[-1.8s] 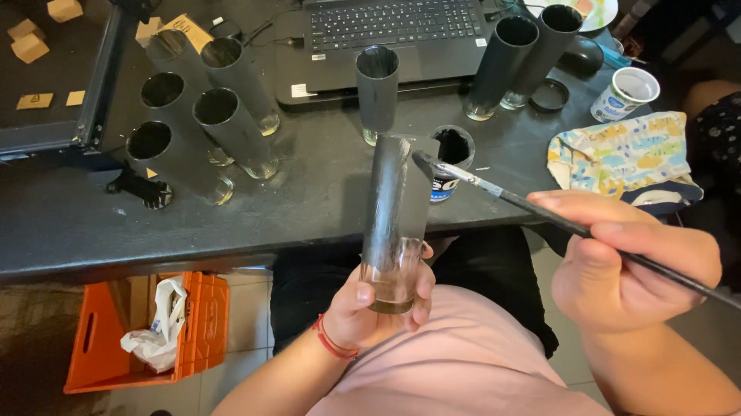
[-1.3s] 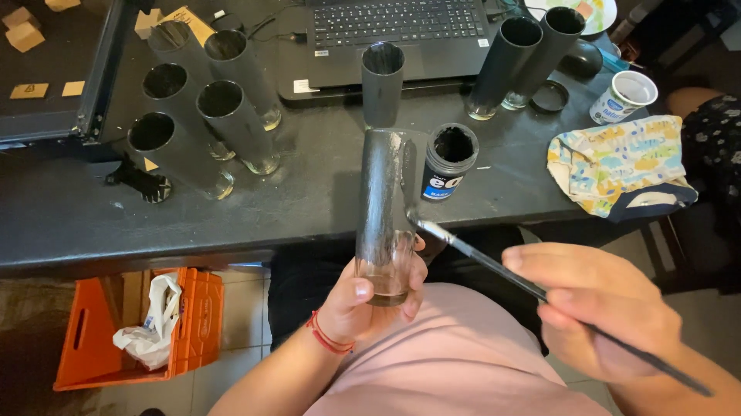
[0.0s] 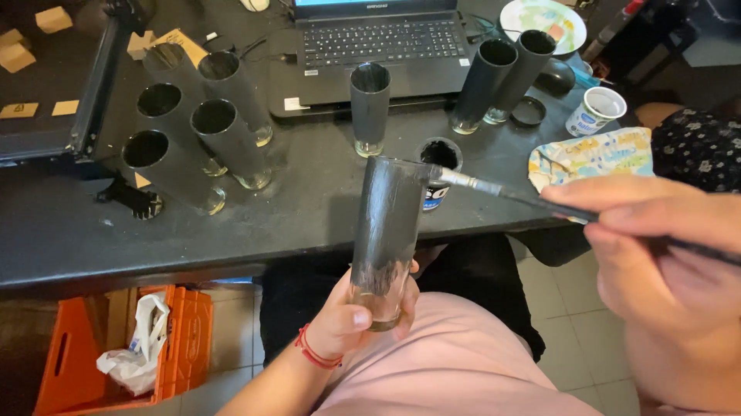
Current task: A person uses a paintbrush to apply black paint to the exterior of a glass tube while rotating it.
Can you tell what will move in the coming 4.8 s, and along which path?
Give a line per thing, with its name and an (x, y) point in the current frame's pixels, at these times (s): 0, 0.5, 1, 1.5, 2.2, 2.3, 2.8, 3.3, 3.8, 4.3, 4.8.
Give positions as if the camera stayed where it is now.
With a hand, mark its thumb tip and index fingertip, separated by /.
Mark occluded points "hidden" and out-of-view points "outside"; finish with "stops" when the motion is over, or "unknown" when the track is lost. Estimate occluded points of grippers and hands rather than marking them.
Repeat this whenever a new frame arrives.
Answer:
tall glass partly painted black: (387, 243) (390, 249) (392, 251) (395, 252) (387, 247) (385, 240) (379, 226) (380, 228) (380, 230) (385, 236) (383, 241)
black-handled paintbrush: (579, 214) (597, 197) (595, 212) (593, 228) (576, 250) (567, 263) (485, 336) (523, 320) (507, 338) (527, 313) (551, 297)
left hand: (369, 317)/(415, 269) (367, 325)/(417, 274) (372, 330)/(420, 275) (374, 330)/(420, 280) (367, 322)/(413, 274) (362, 310)/(412, 267) (361, 298)/(408, 263) (357, 303)/(409, 265) (350, 302)/(411, 271) (358, 310)/(403, 287) (347, 308)/(409, 281)
right hand: (599, 223)/(609, 218) (648, 218)/(670, 206) (634, 230)/(652, 222) (670, 253)/(694, 240) (634, 281)/(660, 268) (608, 289)/(628, 271) (522, 363)/(518, 346) (550, 337)/(559, 332) (549, 354)/(522, 343) (544, 336)/(559, 314) (600, 322)/(603, 320)

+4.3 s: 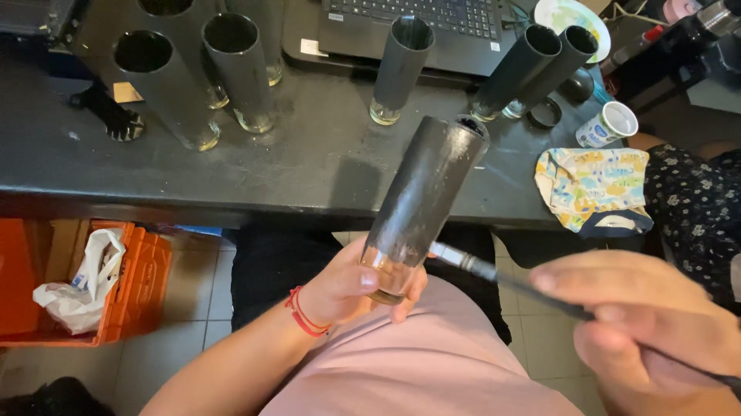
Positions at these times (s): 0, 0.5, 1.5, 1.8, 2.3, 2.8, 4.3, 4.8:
tall glass partly painted black: (421, 208) (416, 213) (415, 212) (414, 207) (415, 208) (412, 207) (415, 241) (430, 234)
black-handled paintbrush: (573, 310) (593, 298) (608, 237) (559, 317) (583, 288) (504, 323) (574, 319) (574, 263)
left hand: (384, 281)/(426, 265) (370, 277)/(432, 259) (354, 268)/(428, 271) (358, 264)/(424, 277) (360, 265)/(424, 280) (355, 263)/(420, 278) (359, 294)/(420, 306) (396, 296)/(437, 292)
right hand: (592, 335)/(607, 315) (650, 330)/(641, 328) (616, 243)/(648, 254) (563, 338)/(585, 330) (584, 299)/(620, 291) (558, 372)/(517, 335) (622, 347)/(574, 321) (621, 304)/(574, 268)

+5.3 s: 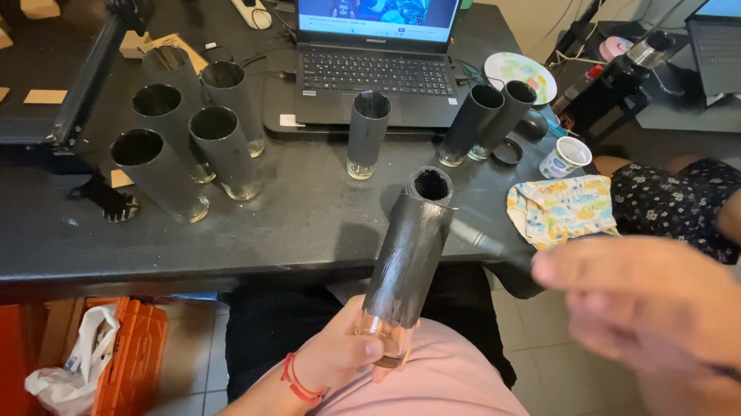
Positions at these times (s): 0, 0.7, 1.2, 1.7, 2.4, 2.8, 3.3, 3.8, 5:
tall glass partly painted black: (405, 280) (409, 290) (408, 291) (344, 265) (333, 271) (335, 266) (335, 259) (384, 253) (390, 256)
black-handled paintbrush: (556, 281) (596, 245) (599, 245) (620, 229) (457, 172) (456, 170) (516, 152) (578, 206) (563, 312)
left hand: (385, 348)/(416, 333) (388, 359)/(402, 352) (390, 358)/(403, 342) (363, 346)/(363, 306) (366, 352)/(364, 308) (370, 347)/(361, 305) (358, 339)/(360, 302) (382, 322)/(400, 291) (369, 336)/(413, 309)
right hand: (595, 298)/(538, 266) (642, 279)/(593, 246) (624, 262)/(652, 251) (675, 258)/(671, 238) (440, 181)/(448, 178) (442, 177)/(449, 182) (513, 144)/(518, 151) (623, 188)/(612, 203) (593, 330)/(593, 305)

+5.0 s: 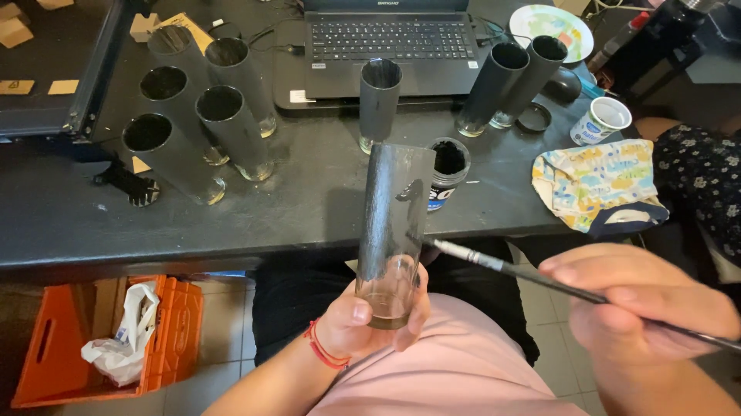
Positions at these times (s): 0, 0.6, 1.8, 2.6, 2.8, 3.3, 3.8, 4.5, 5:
tall glass partly painted black: (394, 235) (394, 237) (386, 228) (394, 230) (394, 233) (396, 250) (401, 256) (405, 256) (413, 258)
black-handled paintbrush: (579, 294) (573, 266) (556, 318) (559, 274) (563, 293) (608, 252) (610, 242) (613, 280) (619, 265)
left hand: (372, 316)/(420, 288) (376, 317)/(422, 287) (371, 304)/(415, 277) (374, 309)/(419, 285) (369, 312)/(418, 289) (366, 332)/(420, 307) (369, 336)/(422, 311) (398, 343)/(402, 331) (404, 344)/(400, 328)
right hand: (612, 313)/(614, 286) (602, 292)/(624, 278) (582, 333)/(578, 313) (623, 314)/(628, 282) (640, 326)/(629, 283) (712, 255)/(647, 260) (680, 229)/(630, 242) (722, 288)/(649, 266) (681, 281)/(632, 254)

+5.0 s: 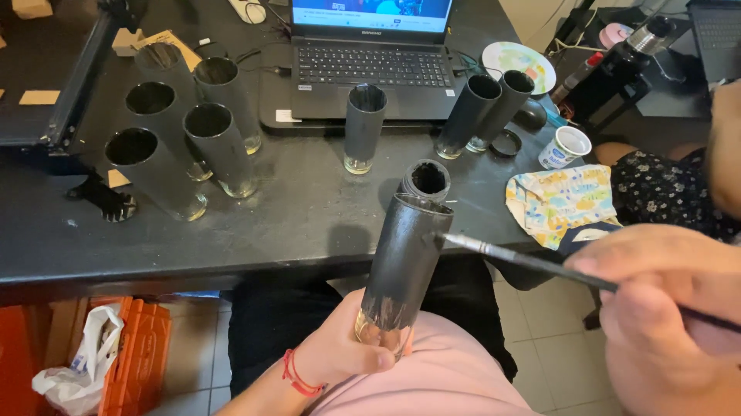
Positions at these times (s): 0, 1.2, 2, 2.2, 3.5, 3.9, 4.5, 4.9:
tall glass partly painted black: (403, 275) (397, 276) (394, 266) (396, 267) (380, 277) (380, 278) (357, 265) (359, 270)
black-handled paintbrush: (591, 280) (597, 264) (555, 351) (573, 270) hidden hidden (664, 232) (653, 240)
left hand: (397, 360)/(390, 346) (391, 359)/(398, 342) (387, 348)/(393, 324) (396, 349)/(396, 331) (387, 357)/(380, 348) (388, 361)/(385, 304) (365, 343)/(377, 309) (376, 356)/(382, 318)
right hand: (643, 293)/(601, 270) (651, 275)/(602, 263) (553, 355)/(529, 326) (615, 283)/(586, 271) unknown

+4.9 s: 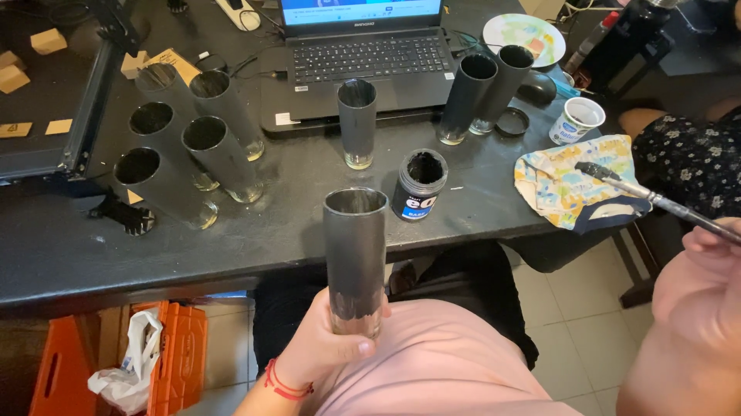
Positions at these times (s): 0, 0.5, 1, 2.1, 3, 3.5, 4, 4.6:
tall glass partly painted black: (355, 263) (359, 264) (377, 252) (375, 254) (377, 271) (383, 277) (377, 267) (373, 254)
black-handled paintbrush: (677, 209) (678, 203) (511, 237) (513, 247) (508, 288) (555, 269) (513, 317) (475, 354)
left hand: (374, 348)/(384, 310) (367, 344)/(383, 303) (355, 320)/(403, 305) (353, 327)/(396, 311) (353, 349)/(401, 329) (355, 354)/(405, 333) (354, 346)/(399, 320) (360, 331)/(388, 316)
right hand: outside/(728, 244) (740, 255)/(707, 234) (506, 243)/(507, 229) (523, 250)/(524, 235) (520, 317)/(523, 304) (559, 289)/(575, 268) (550, 369)/(548, 343) (487, 379)/(494, 359)

